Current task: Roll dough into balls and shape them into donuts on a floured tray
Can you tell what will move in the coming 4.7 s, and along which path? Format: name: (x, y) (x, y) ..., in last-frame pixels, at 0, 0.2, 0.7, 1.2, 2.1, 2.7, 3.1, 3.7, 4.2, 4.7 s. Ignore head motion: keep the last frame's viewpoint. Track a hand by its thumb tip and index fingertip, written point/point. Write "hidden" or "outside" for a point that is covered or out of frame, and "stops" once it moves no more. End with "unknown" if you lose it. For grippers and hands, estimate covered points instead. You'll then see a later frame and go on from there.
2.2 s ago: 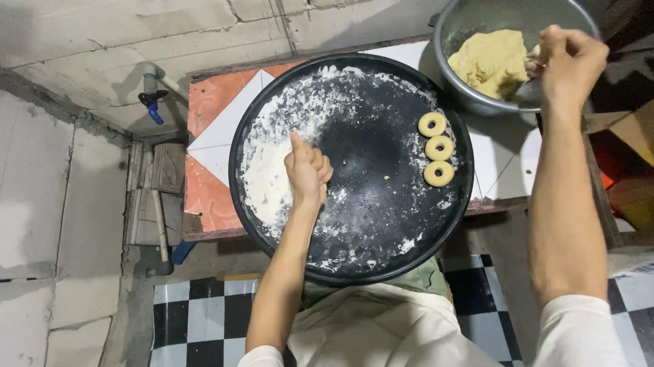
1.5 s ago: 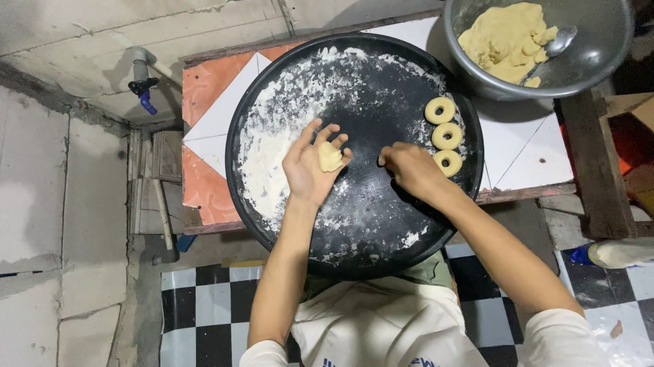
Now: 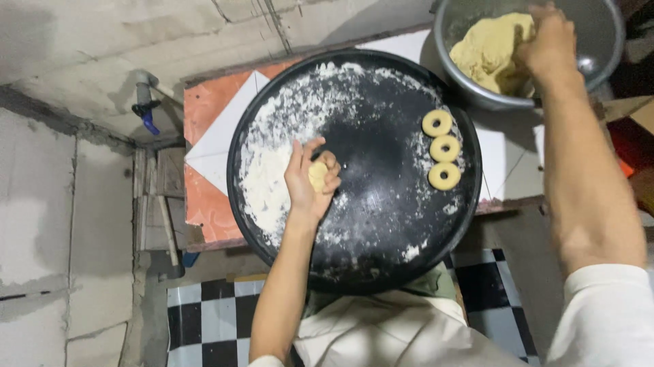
small lump of yellow dough: (318, 175) (327, 169) (329, 160) (337, 173) (323, 169) (370, 134) (359, 148) (316, 158) (318, 173) (316, 170)
left hand: (297, 141)/(324, 142) (334, 165)/(320, 139) (318, 146)/(336, 141) (346, 167)/(351, 171) (309, 143)/(305, 129) (318, 143)/(338, 136) (328, 148)/(331, 133) (324, 150)/(328, 142) (322, 150)/(301, 136) (309, 146)/(311, 140)
right hand: (525, 54)/(532, 7) (516, 67)/(531, 54) (386, 126)/(386, 119) (352, 179)/(357, 149) (333, 169)/(330, 139) (374, 121)/(362, 131) (354, 137)/(360, 106) (365, 131)/(349, 125) (495, 37)/(489, 14) (497, 75)/(501, 62)

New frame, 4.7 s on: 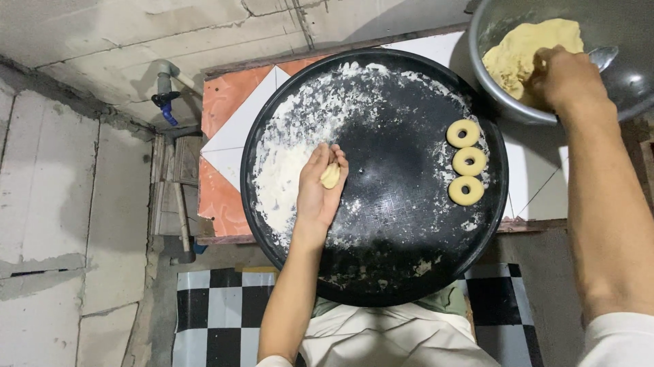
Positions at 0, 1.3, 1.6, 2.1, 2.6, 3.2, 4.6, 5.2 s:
small lump of yellow dough: (330, 175) (387, 141) (378, 161) (348, 171) (337, 162) (351, 176) (340, 174) (368, 172)
left hand: (326, 150)/(327, 144) (334, 156)/(346, 146) (352, 162)/(347, 138) (326, 152)/(351, 142) (337, 158)/(337, 143) (370, 173)/(371, 156) (345, 166)/(332, 145) (319, 158)/(347, 138)
right hand: (533, 85)/(539, 71) (391, 130)/(377, 138) (375, 139)/(371, 123) (398, 116)/(407, 98) (563, 68)/(546, 60) (379, 165)/(384, 147) (360, 182)/(350, 155) (357, 165)/(351, 145)

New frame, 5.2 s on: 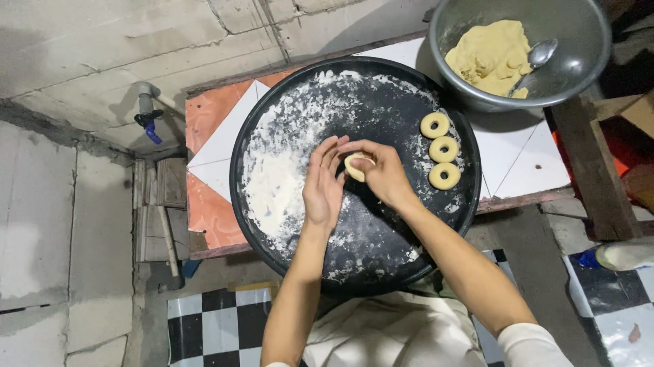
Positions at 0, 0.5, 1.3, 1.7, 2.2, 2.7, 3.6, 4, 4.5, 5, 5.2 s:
small lump of yellow dough: (357, 166) (353, 168) (352, 189) (351, 202) (347, 212) (361, 206) (359, 210) (358, 212) (369, 204) (368, 193) (364, 199)
left hand: (310, 156)/(334, 137) (324, 161)/(340, 137) (379, 148)/(369, 108) (361, 185)/(327, 113) (325, 192)/(328, 119) (367, 207)/(339, 132) (359, 208)/(340, 132) (344, 221)/(339, 141) (366, 245)/(349, 152) (369, 213)/(346, 139) (354, 192)/(361, 130)
right hand: (346, 160)/(339, 143) (354, 135)/(361, 108) (364, 187)/(368, 144) (355, 172)/(363, 117) (354, 195)/(368, 119) (377, 192)/(375, 129) (392, 172)/(392, 104) (396, 158)/(402, 99) (399, 138)/(408, 93) (384, 164)/(386, 112) (372, 182)/(381, 135)

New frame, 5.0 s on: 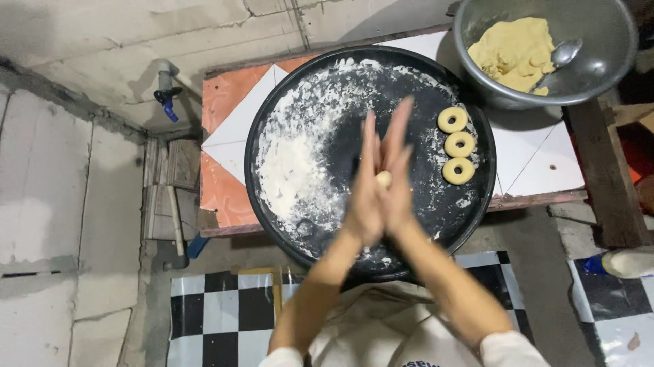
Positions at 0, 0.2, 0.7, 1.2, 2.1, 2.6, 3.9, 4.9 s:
small lump of yellow dough: (383, 180) (379, 186) (367, 153) (362, 152) (360, 147) (356, 150) (329, 160) (343, 155)
left hand: (386, 197)/(365, 126) (371, 176)/(379, 119) (369, 154)/(378, 130) (357, 131)/(372, 131) (350, 133)/(374, 133) (352, 137)/(366, 130) (287, 133)/(310, 128) (337, 139)/(353, 140)
right hand: (402, 152)/(405, 102) (388, 170)/(399, 125) (384, 127)/(405, 98) (361, 159)/(354, 166) (363, 151)/(355, 170) (362, 159)/(358, 171) (353, 181)/(344, 166) (371, 153)/(376, 148)

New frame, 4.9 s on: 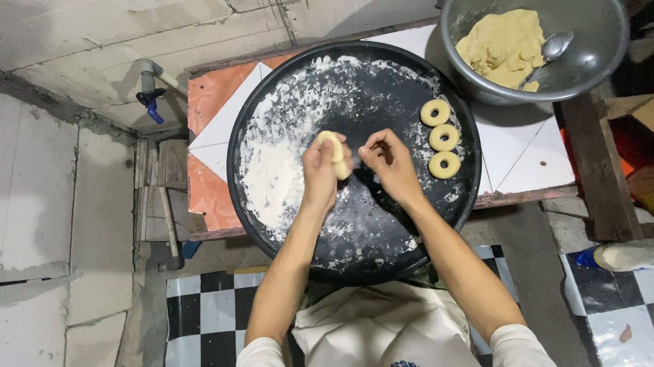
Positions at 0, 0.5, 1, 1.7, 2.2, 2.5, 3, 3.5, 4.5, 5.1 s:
small lump of yellow dough: (333, 153) (329, 145) (326, 136) (315, 144) (303, 157) (315, 159) (335, 163) (342, 159) (352, 159) (354, 161)
left hand: (327, 137)/(343, 137) (330, 140)/(339, 135) (327, 139)/(332, 132) (303, 129)/(329, 129) (272, 131)/(302, 142) (273, 132)/(297, 162) (333, 142)/(325, 127) (323, 131)/(330, 115) (338, 129)/(345, 127) (338, 132)/(349, 131)
right hand: (361, 152)/(367, 146) (371, 138)/(356, 146) (377, 133)/(360, 144) (370, 136)/(355, 148) (363, 140)/(351, 153) (359, 143)/(347, 154) (344, 161)/(343, 142) (334, 165)/(330, 149) (353, 149)/(338, 145) (349, 156)/(340, 155)

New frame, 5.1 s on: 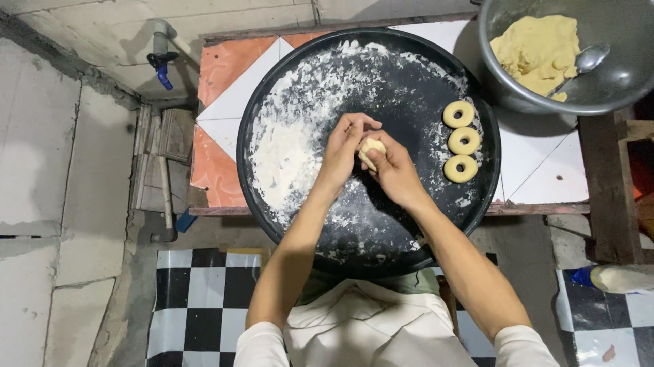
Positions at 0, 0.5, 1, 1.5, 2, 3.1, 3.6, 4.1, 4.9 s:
small lump of yellow dough: (371, 152) (387, 152) (381, 148) (385, 149) (387, 150) (357, 132) (337, 130) (338, 146) (355, 152)
left hand: (359, 120)/(370, 121) (361, 121)/(374, 124) (356, 122)/(363, 121) (362, 124)/(372, 127) (370, 132)/(373, 126) (363, 134)/(370, 123) (347, 125)/(357, 132) (319, 118)/(348, 146) (319, 118)/(351, 106)
right hand: (367, 146)/(358, 145) (370, 139)/(373, 158) (376, 144)/(369, 126) (383, 132)/(372, 145) (393, 126)/(386, 117) (403, 124)/(371, 109) (388, 125)/(355, 125) (379, 132)/(353, 134) (348, 162)/(342, 146)

